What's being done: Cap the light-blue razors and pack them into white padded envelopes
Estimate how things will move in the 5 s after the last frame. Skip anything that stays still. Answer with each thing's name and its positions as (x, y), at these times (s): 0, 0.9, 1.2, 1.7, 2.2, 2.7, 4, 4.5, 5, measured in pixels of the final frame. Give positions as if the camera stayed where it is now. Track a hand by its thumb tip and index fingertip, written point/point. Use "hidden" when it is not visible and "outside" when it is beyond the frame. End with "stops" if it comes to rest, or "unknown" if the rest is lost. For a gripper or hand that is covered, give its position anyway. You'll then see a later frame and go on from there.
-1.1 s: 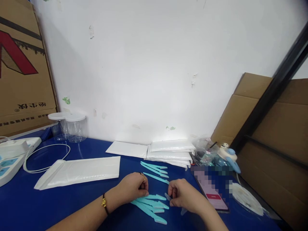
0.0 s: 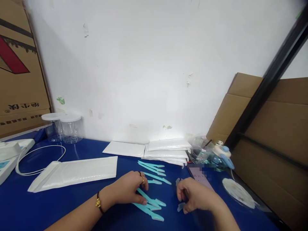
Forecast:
light-blue razor: (147, 198) (148, 191) (151, 190) (151, 182) (151, 183) hidden hidden hidden hidden
light-blue razor: hidden (153, 197) (153, 197) (153, 197) (153, 194) (152, 188) (152, 184) hidden hidden
light-blue razor: hidden (148, 206) (148, 206) (148, 206) (148, 206) (148, 206) (149, 201) (149, 194) (151, 191)
clear razor cap: hidden hidden hidden hidden hidden hidden (167, 187) (166, 187) (163, 193)
clear razor cap: (180, 207) (163, 193) (158, 192) hidden hidden hidden hidden hidden hidden
clear razor cap: hidden hidden hidden (181, 196) (169, 196) (159, 189) hidden hidden hidden
left hand: (147, 201)/(147, 191) (142, 190)/(142, 191) (145, 190)/(144, 190) (147, 184)/(147, 182) (145, 195)/(143, 192) (144, 187)/(143, 189) (143, 202)/(142, 200) (143, 196)/(143, 192) (145, 193)/(144, 192)
right hand: (185, 212)/(180, 203) (170, 197)/(167, 196) (165, 196)/(162, 196) (169, 183)/(167, 184) (176, 200)/(172, 197) (163, 192)/(161, 192) (173, 189)/(171, 189) (171, 189)/(169, 189) (168, 196)/(167, 194)

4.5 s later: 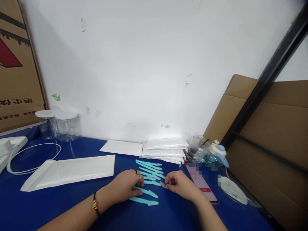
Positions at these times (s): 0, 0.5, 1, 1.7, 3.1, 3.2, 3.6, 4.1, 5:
light-blue razor: (146, 192) (149, 189) (146, 190) (146, 189) (148, 184) hidden hidden hidden hidden
light-blue razor: (144, 201) (144, 201) (144, 201) (144, 201) (146, 194) (148, 186) (146, 175) (147, 175) (146, 180)
clear razor cap: (163, 185) (160, 191) (160, 191) (157, 187) hidden hidden hidden hidden hidden
clear razor cap: hidden hidden hidden hidden (174, 184) (171, 180) (163, 175) (160, 176) hidden
left hand: (141, 194)/(141, 190) (142, 191)/(141, 190) (139, 192)/(138, 191) (140, 191)/(140, 191) (137, 192)/(138, 195) (140, 186)/(141, 190) (144, 176)/(141, 180) (142, 176)/(141, 180) (141, 182)/(144, 180)
right hand: (168, 187)/(167, 187) (165, 194)/(164, 192) (166, 195)/(166, 194) (163, 191)/(162, 191) (175, 185)/(174, 184) (170, 178)/(170, 177) (166, 173)/(165, 171) (162, 174)/(162, 178) (155, 180)/(157, 184)

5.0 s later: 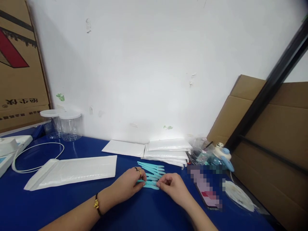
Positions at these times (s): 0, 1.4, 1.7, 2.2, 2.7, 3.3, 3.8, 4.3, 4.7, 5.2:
bunch of light-blue razors: (152, 174) (167, 177) (172, 187) (149, 186) (158, 193) (174, 185) (161, 190) (165, 201) (279, 173) (205, 144)
white padded envelope: (75, 171) (75, 171) (75, 171) (75, 171) (75, 171) (96, 168) (134, 191) (128, 198) (142, 179) (144, 179)
left hand: (143, 184)/(145, 182) (157, 181)/(159, 176) (171, 180)/(172, 174) (157, 166)/(157, 173) (163, 208)/(153, 166) (68, 178)/(65, 176) (138, 181)/(128, 144) (147, 201)/(116, 146) (149, 185)/(140, 145) (151, 182)/(134, 149)
right hand: (157, 183)/(159, 187) (176, 162)/(171, 156) (173, 164)/(165, 166) (156, 192)/(156, 162) (150, 189)/(149, 189) (160, 181)/(160, 179) (144, 191)/(146, 193) (148, 204)/(150, 192) (220, 148)/(201, 160) (182, 132)/(170, 138)

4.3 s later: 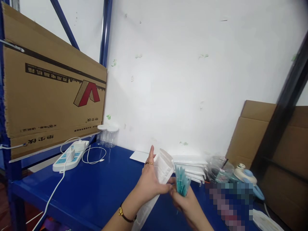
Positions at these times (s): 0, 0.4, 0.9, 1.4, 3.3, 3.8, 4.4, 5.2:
bunch of light-blue razors: (181, 184) (224, 152) (201, 145) (213, 138) hidden hidden hidden hidden
white padded envelope: (156, 183) (165, 172) (166, 171) (166, 170) (162, 175) (173, 188) (184, 157) (179, 155)
white padded envelope: (139, 157) (139, 157) (139, 157) (139, 157) (139, 157) (139, 157) (148, 156) (143, 149)
stack of white padded envelopes: (192, 168) (192, 168) (192, 168) (192, 168) (192, 168) (192, 168) (192, 168) (176, 162)
left hand: (169, 186)/(150, 147) (170, 177)/(165, 148) (172, 175)/(162, 149) (173, 175)/(160, 147) unknown
right hand: (171, 187)/(171, 183) (206, 145)/(197, 151) (189, 139)/(183, 143) (194, 133)/(188, 139) (169, 180)/(165, 154) (182, 181)/(186, 181) (200, 155)/(203, 159) (191, 177)/(190, 169)

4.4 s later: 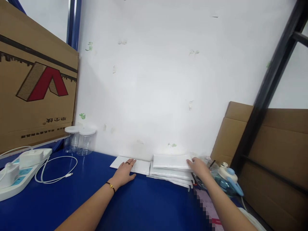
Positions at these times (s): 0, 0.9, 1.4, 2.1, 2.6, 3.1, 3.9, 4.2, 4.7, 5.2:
white padded envelope: (172, 162) (167, 160) (148, 153) (129, 148) (129, 148) hidden hidden hidden hidden hidden
white padded envelope: (131, 166) (124, 163) (120, 176) (127, 203) (151, 190) (142, 179) (136, 165) (131, 151) (123, 165) (99, 180)
stack of white padded envelopes: (171, 173) (165, 171) (146, 164) (134, 158) stops
bunch of light-blue razors: hidden hidden hidden hidden hidden (169, 212) (154, 201) (154, 200) (157, 203) (161, 206)
left hand: (134, 175)/(136, 161) (126, 153)/(125, 147) (121, 162)/(123, 154) (134, 190)/(139, 182) (134, 203)/(147, 176) (131, 185)/(146, 174) (140, 161)/(145, 163) (136, 149)/(141, 150) (103, 172)/(123, 154) (134, 212)/(143, 178)
right hand: (188, 158)/(191, 161) (180, 182)/(178, 173) (147, 174)/(148, 166) (160, 175)/(157, 172) (170, 182)/(166, 184) (168, 189)/(163, 181) (156, 221)/(156, 190) (156, 219)/(156, 191) (159, 214)/(159, 187) (179, 209)/(176, 182)

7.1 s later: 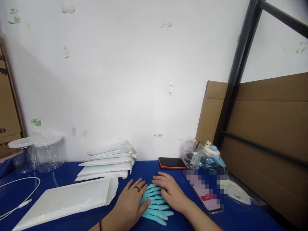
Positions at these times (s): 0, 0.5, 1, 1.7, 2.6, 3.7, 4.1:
light-blue razor: (151, 187) (149, 185) (148, 185) (146, 180) stops
light-blue razor: hidden (151, 191) (151, 191) (149, 190) (145, 182) stops
light-blue razor: hidden hidden (151, 195) (151, 195) (151, 195) (150, 191) (145, 185)
left hand: (150, 201)/(151, 186) (144, 184)/(144, 191) (140, 186)/(143, 188) (141, 193)/(141, 193) (141, 194)/(140, 191) (141, 190)/(140, 193) (135, 186)/(135, 188)
right hand: (164, 190)/(152, 182) (157, 182)/(155, 183) (156, 184)/(156, 185) (157, 191)/(158, 189) (161, 191)/(162, 191) (158, 195)/(161, 196) (163, 188)/(165, 190)

